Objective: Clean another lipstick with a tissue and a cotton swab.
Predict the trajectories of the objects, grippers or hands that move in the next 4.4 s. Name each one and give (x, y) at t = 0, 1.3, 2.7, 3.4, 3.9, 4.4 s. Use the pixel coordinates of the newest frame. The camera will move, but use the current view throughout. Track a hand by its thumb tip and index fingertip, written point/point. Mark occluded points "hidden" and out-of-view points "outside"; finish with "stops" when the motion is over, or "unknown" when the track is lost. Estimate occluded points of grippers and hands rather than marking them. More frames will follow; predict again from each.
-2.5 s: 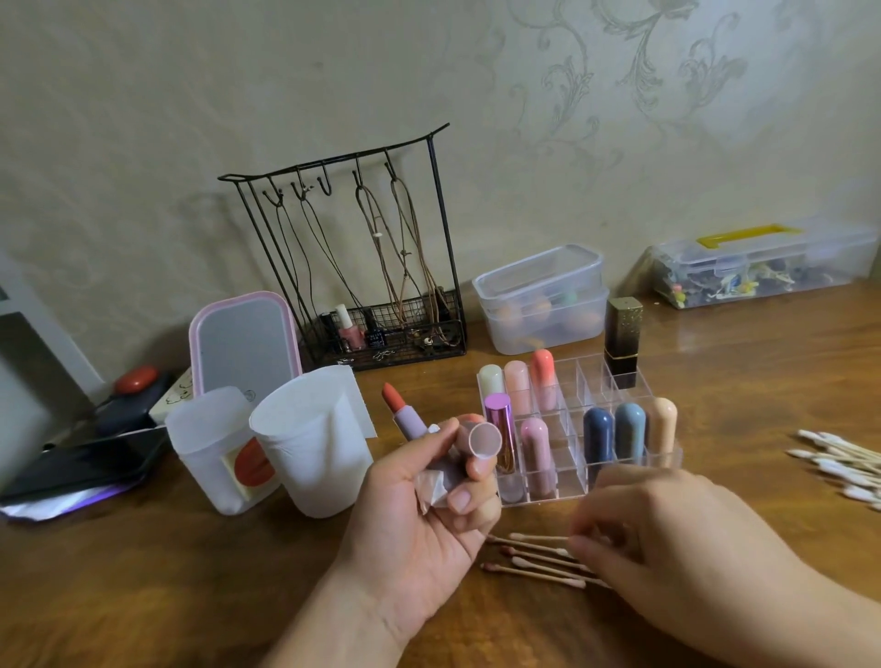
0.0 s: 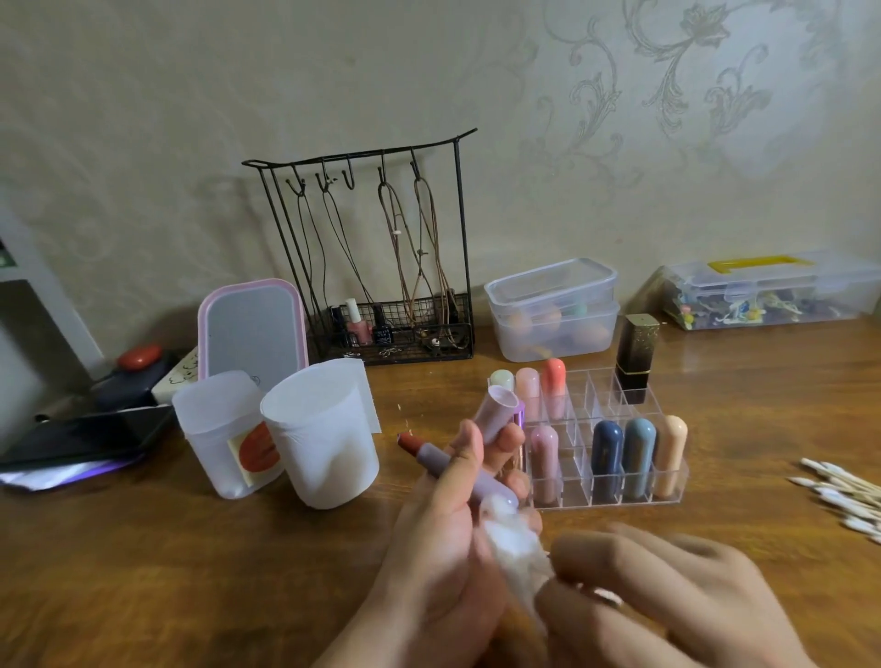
lavender lipstick tube: (454, 472) (471, 472) (486, 470) (476, 464) (500, 490) (486, 470)
lavender lipstick cap: (496, 412) (548, 443) (576, 479) (561, 478) (576, 498) (569, 495)
white tissue: (518, 551) (665, 448) (626, 486) (599, 483) (607, 530) hidden
left hand: (480, 421)/(516, 423) (535, 446)/(541, 436) (560, 468)/(563, 455) (548, 466)/(556, 469) (556, 475)/(559, 467) (549, 464)/(559, 467)
right hand: (505, 579)/(493, 562) (608, 460)/(615, 452) (602, 473)/(611, 456) (619, 538)/(615, 504) (592, 534)/(628, 577) (578, 497)/(585, 562)

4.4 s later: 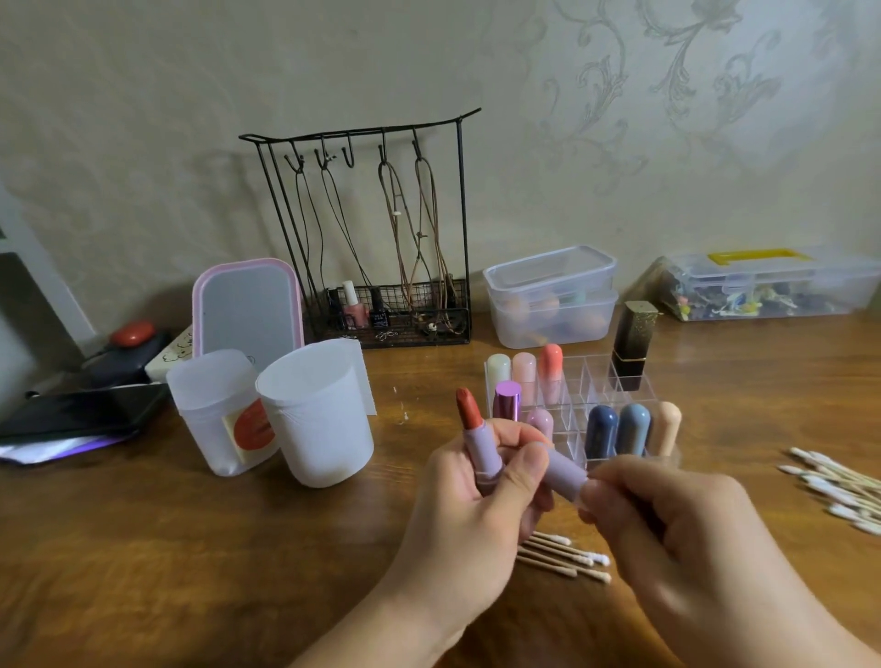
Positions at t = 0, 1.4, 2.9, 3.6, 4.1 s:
lavender lipstick tube: (482, 449) (419, 405) (540, 455) (548, 440) (536, 446)
lavender lipstick cap: (563, 475) (499, 402) (642, 476) (616, 511) (607, 445)
white tissue: hidden (623, 444) (526, 558) stops
left hand: (545, 444)/(555, 448) (490, 394)/(501, 393) (547, 425)/(587, 414) (639, 499)/(604, 435) (577, 460)/(548, 424)
right hand: (572, 477)/(577, 540) (666, 469)/(684, 489) (556, 452)/(569, 489) (562, 475)/(579, 478) (587, 485)/(599, 445)

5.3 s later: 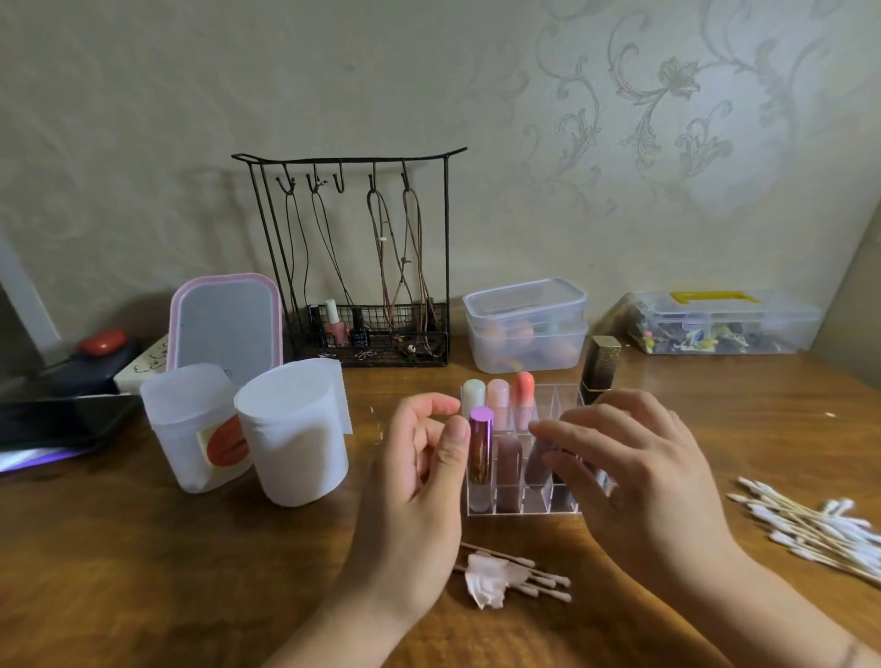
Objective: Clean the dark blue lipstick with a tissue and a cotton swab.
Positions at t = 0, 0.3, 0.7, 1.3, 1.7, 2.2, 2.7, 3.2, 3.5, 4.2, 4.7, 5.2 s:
white tissue: (491, 578) (491, 578) (491, 578) (491, 578) (491, 578) (539, 482) (539, 501) (559, 477) (551, 479) (531, 519) (595, 483) (531, 481)
dark blue lipstick tube: (570, 449) (570, 449) (550, 464) (463, 407) (452, 410) (450, 421) (458, 427) (478, 433) (479, 444) (452, 427) (496, 436) (480, 447)
dark blue lipstick cap: (568, 443) (568, 443) (587, 423) (575, 497) (556, 533) (563, 543) stops
left hand: (463, 428)/(474, 411) (478, 431)/(487, 419) (565, 494)/(539, 437) (464, 426)/(494, 428) (455, 432)/(487, 438) (530, 458)/(501, 455) (543, 494)/(499, 460) (574, 531)/(521, 462) (550, 508)/(524, 463) (524, 481)/(491, 452) (550, 479)/(541, 492) (547, 508)/(523, 476)
right hand: (560, 446)/(541, 429) (562, 462)/(568, 424) (596, 436)/(573, 405) (569, 515)/(579, 495) (511, 537)/(515, 506) (542, 494)/(528, 470) (521, 531)/(522, 479) (584, 505)/(562, 495) (569, 492)/(551, 473) (545, 515)/(548, 497) (600, 444)/(620, 449) (556, 464)/(556, 407)

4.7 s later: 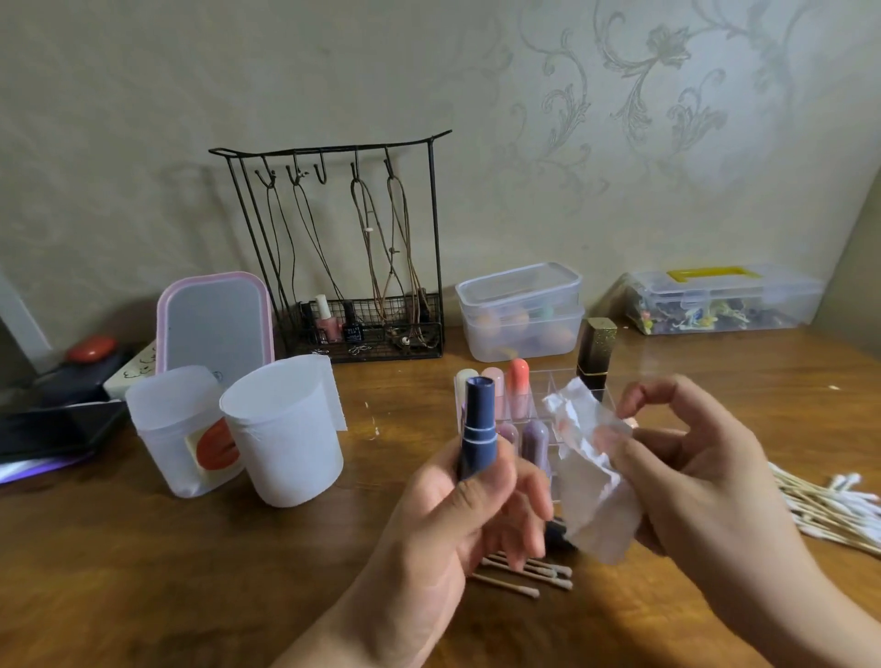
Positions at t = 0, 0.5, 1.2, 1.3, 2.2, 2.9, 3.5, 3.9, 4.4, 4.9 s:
white tissue: (592, 471) (523, 473) (584, 531) (592, 511) (518, 485) (538, 505) (507, 505) (512, 524) (515, 542) (512, 545)
dark blue lipstick tube: (478, 428) (464, 440) (439, 413) (426, 412) (600, 444) (539, 461) (513, 473) (515, 485) (523, 503) (517, 503)
left hand: (541, 471)/(534, 483) (542, 499)/(516, 467) (525, 476)/(491, 439) (520, 467)/(477, 438) (523, 471)/(486, 418) (566, 537)/(558, 458) (546, 517)/(532, 451) (532, 518)/(538, 472) (523, 484)/(535, 454) (522, 489)/(539, 455)
right hand: (598, 430)/(618, 434) (551, 453)/(549, 394) (571, 521)/(547, 462) (555, 467)/(559, 425) (568, 495)/(569, 429) (535, 508)/(535, 436) (524, 521)/(524, 460) (527, 547)/(508, 506) (570, 524)/(566, 593) (687, 578)/(551, 573)

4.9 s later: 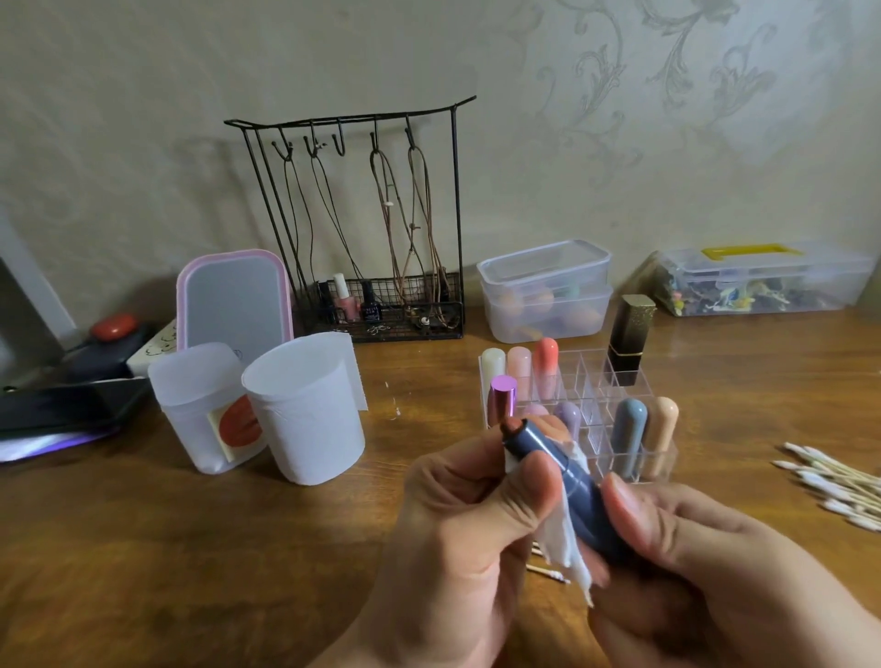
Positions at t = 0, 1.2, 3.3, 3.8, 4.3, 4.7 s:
white tissue: (562, 530) (562, 517) hidden (552, 512) (545, 516) (540, 525)
dark blue lipstick tube: (567, 486) (569, 470) hidden (512, 428) (551, 430) (546, 443)
right hand: (786, 576)/(603, 561) (640, 462)/(615, 586) unknown

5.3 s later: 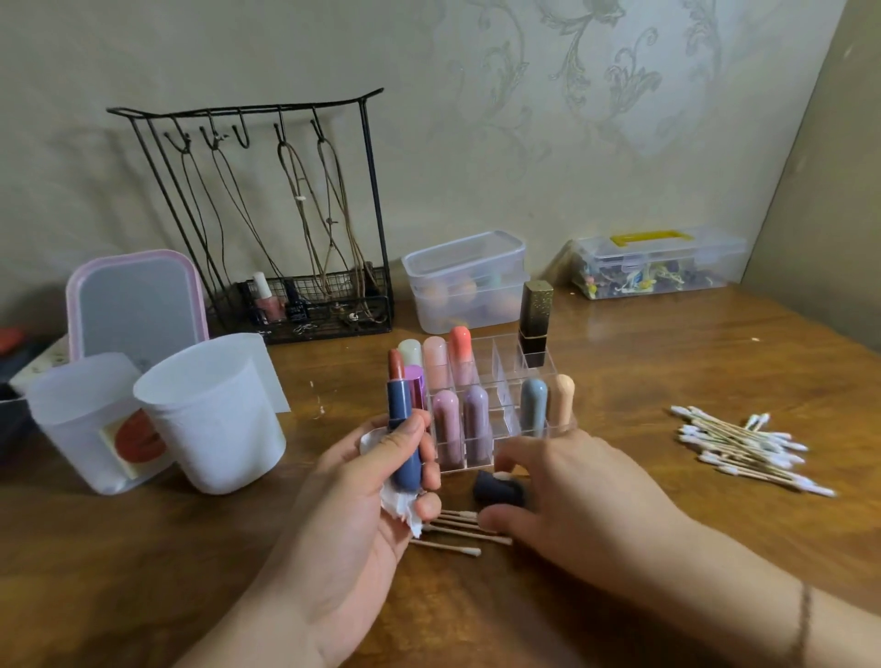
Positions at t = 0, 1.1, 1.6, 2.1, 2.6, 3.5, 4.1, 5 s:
white tissue: (398, 504) (404, 509) (362, 436) (357, 437) (351, 432) (369, 432) (371, 439) hidden
dark blue lipstick tube: (402, 427) (382, 419) (378, 414) (378, 413) (372, 412) (386, 431) (391, 436) (394, 431)
dark blue lipstick cap: (500, 490) (440, 403) (439, 413) (441, 428) (436, 433) (439, 426) (445, 438) (455, 446)
wooden cotton swab: hidden (535, 378) (496, 422) (491, 436) (488, 460) (484, 434) (480, 458) (478, 462)
left hand: (426, 426)/(442, 412) (443, 422)/(460, 408) (422, 409)/(446, 409) (423, 407)/(434, 411) (416, 406)/(438, 416) (424, 404)/(455, 422) (429, 414)/(457, 421) (440, 426)/(465, 420)
right hand: (464, 493)/(482, 448) (536, 393)/(509, 411) (523, 417)/(491, 427) (522, 449)/(527, 473) (509, 465)/(536, 504) (514, 448)/(506, 466) (497, 486)/(521, 514) (484, 486)/(525, 520)

